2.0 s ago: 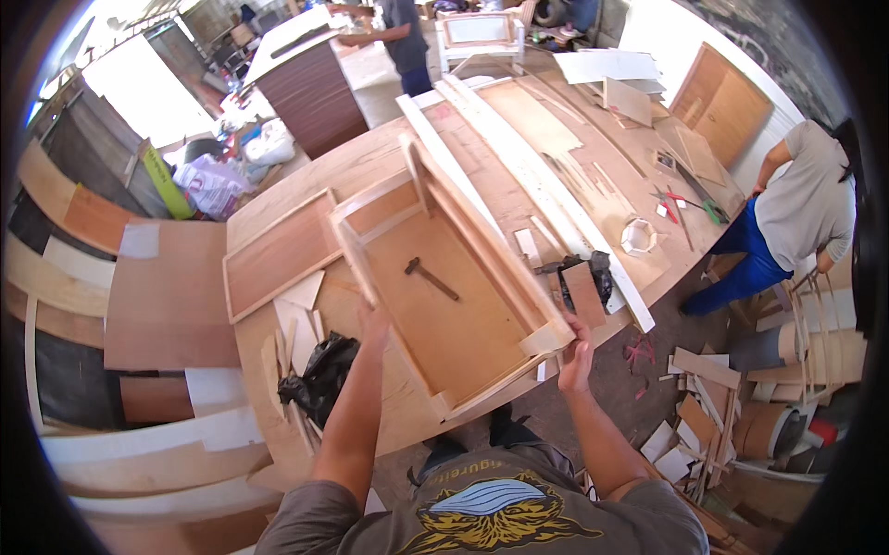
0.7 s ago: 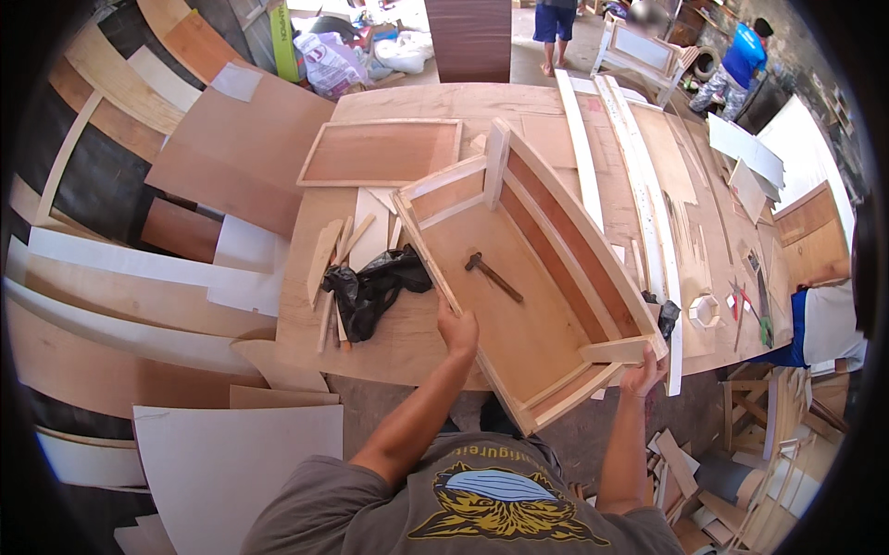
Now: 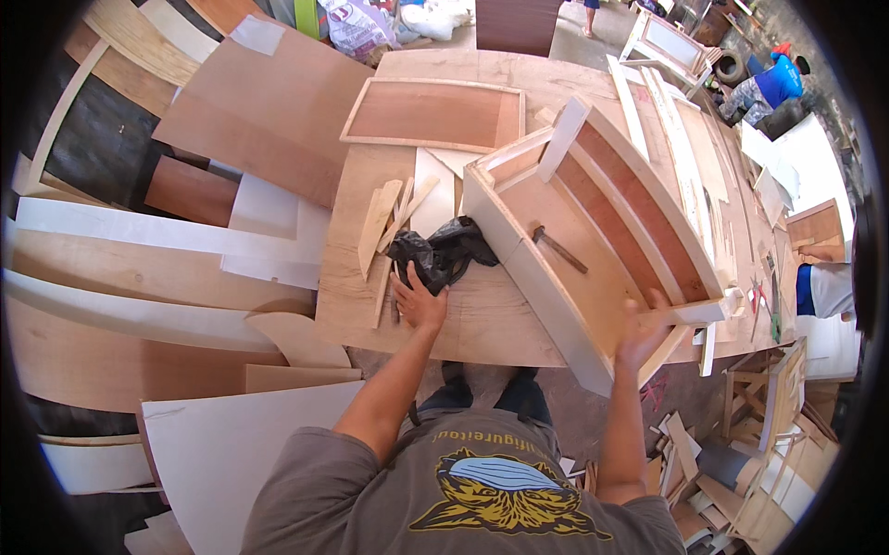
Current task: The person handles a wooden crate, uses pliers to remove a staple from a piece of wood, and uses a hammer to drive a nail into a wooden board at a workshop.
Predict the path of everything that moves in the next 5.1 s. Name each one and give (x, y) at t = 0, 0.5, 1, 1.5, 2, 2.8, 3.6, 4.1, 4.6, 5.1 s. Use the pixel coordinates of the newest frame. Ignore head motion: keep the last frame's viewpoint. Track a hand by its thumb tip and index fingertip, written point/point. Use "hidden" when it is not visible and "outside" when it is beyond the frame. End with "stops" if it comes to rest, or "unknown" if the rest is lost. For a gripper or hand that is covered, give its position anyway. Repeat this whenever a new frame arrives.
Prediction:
black-handled pliers: hidden (442, 279) (442, 279) (442, 279) (442, 279) (460, 302) (493, 237) (495, 232) (478, 231) (477, 228)
black plastic bag: (415, 259) (400, 240) (383, 198) (373, 170) (371, 159) stops
black plastic bag: (463, 243) (463, 243) (452, 245) (467, 242) (401, 172) stops
left hand: (445, 284)/(411, 262) (398, 254)/(395, 240) (380, 213)/(379, 202) (372, 184)/(375, 173) (375, 185)/(376, 166) (485, 189)/(480, 176) (468, 230)/(462, 218) (461, 222)/(457, 218) (456, 219)/(458, 219) (457, 219)/(457, 225)
right hand: (630, 303)/(653, 293) (471, 300)/(467, 294) (455, 262)/(450, 224) (480, 245)/(477, 234) (420, 217)/(429, 187) (479, 321)/(480, 310) (502, 250)/(510, 270) (508, 245)/(512, 261) (491, 243)/(500, 249) (489, 235)/(500, 248)

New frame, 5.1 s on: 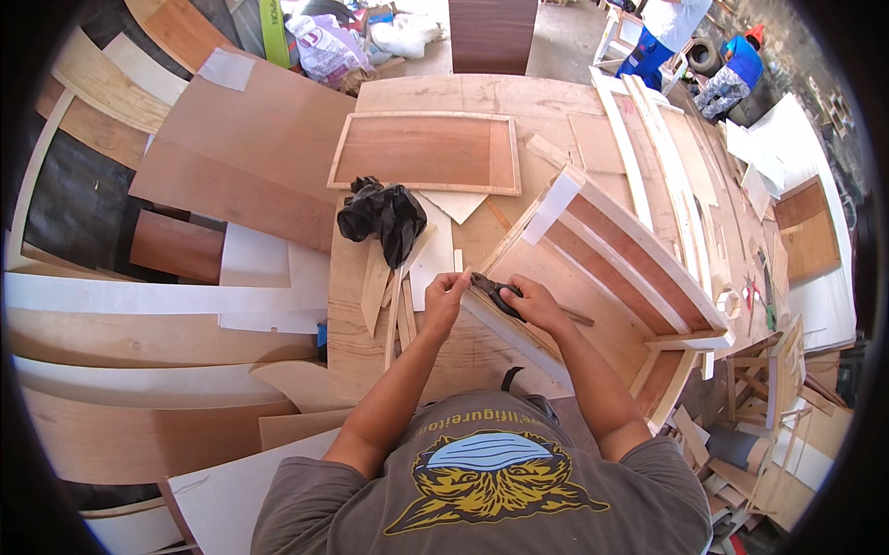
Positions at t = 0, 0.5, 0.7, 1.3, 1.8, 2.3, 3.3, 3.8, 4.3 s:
left hand: (466, 274)/(467, 278) (464, 278)/(465, 281) (470, 280)/(465, 283) (486, 295)/(486, 311) (481, 297)/(475, 305) (486, 305)/(478, 270) (492, 295)/(482, 265) (493, 298)/(482, 266) (499, 302)/(484, 266)
right hand: (501, 289)/(511, 298) (498, 290)/(515, 296) (497, 287)/(511, 297) (497, 291)/(503, 289) (490, 310)/(500, 279) (492, 312)/(502, 282) (500, 311)/(510, 278) (509, 302)/(508, 268) (516, 284)/(510, 268)

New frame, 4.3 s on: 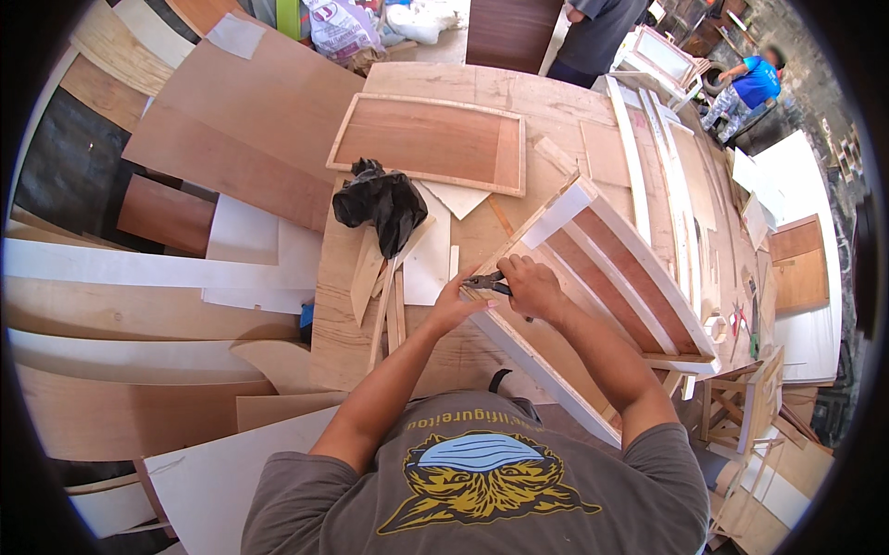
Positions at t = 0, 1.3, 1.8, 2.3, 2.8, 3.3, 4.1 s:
right hand: (512, 288)/(507, 271) (507, 280)/(506, 273) (510, 281)/(508, 273) (506, 272)/(507, 266) (493, 257)/(493, 255) (493, 259)/(492, 255) (519, 273)/(506, 259)

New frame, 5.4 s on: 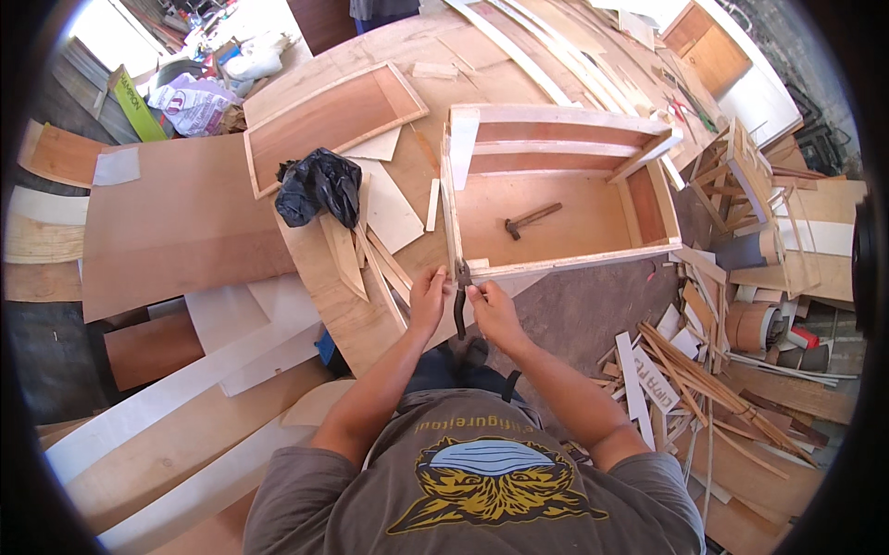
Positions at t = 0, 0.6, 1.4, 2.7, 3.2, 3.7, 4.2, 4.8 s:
black-handled pliers: (461, 291) (471, 285) (473, 284) stops
left hand: (442, 270)/(452, 272) (468, 289)/(471, 306) (498, 211)/(489, 212) stops
right hand: (469, 287)/(475, 295) (456, 317)/(485, 285) (464, 314)/(486, 296) (471, 317)/(490, 299) (475, 319)/(490, 303) (475, 313)/(491, 298) (475, 317)/(492, 299) (474, 316)/(504, 283)

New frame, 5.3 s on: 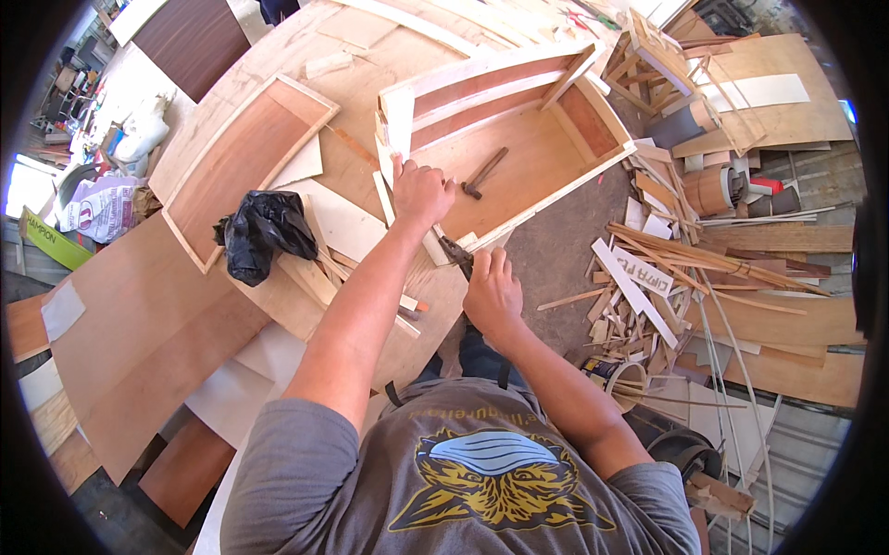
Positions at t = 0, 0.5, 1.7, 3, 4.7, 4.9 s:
black-handled pliers: (458, 255) (457, 259) (480, 269) (403, 298) (383, 267) (383, 267)
left hand: (453, 179)/(439, 187) (453, 178)/(438, 188) (443, 232)/(440, 224) (385, 295)/(388, 298) (334, 266)/(343, 267) (317, 251)/(325, 252)
right hand: (479, 281)/(483, 247) (473, 289)/(474, 270) (487, 306)/(490, 281) (418, 331)/(411, 310) (338, 260)/(343, 262) (324, 249)/(328, 251)

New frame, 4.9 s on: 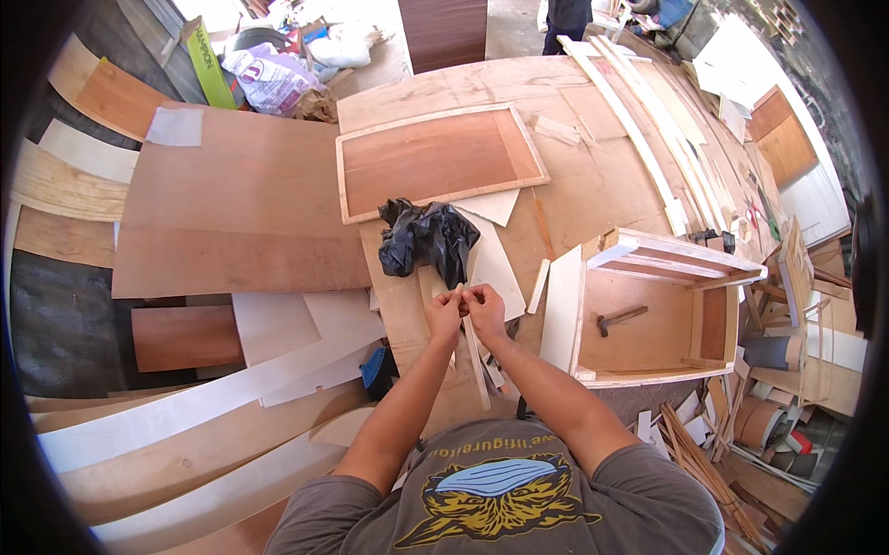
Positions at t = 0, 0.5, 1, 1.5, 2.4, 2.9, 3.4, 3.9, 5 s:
wooden crate: (650, 308) (650, 308) (650, 308) (650, 308) (650, 308) (650, 308) (650, 308) (656, 310) (656, 334)
black plastic bag: (449, 240) (445, 243) (446, 260) (456, 262) (460, 249) (457, 253) (469, 254) stops
left hand: (457, 287)/(463, 292) (439, 258)/(427, 260) (425, 270)/(417, 258) (449, 276)/(437, 262) (446, 246)/(442, 232) (444, 273)/(434, 260) (533, 327)/(524, 311) (559, 333)/(542, 304) (569, 404)/(551, 376)
right hand: (465, 290)/(466, 293) (463, 254)/(464, 260) (468, 246)/(473, 248) (462, 216)/(464, 221) (463, 260)/(468, 261) (476, 268)/(479, 255) (604, 320)/(611, 309) (707, 325)/(727, 315) (731, 321)/(733, 309)

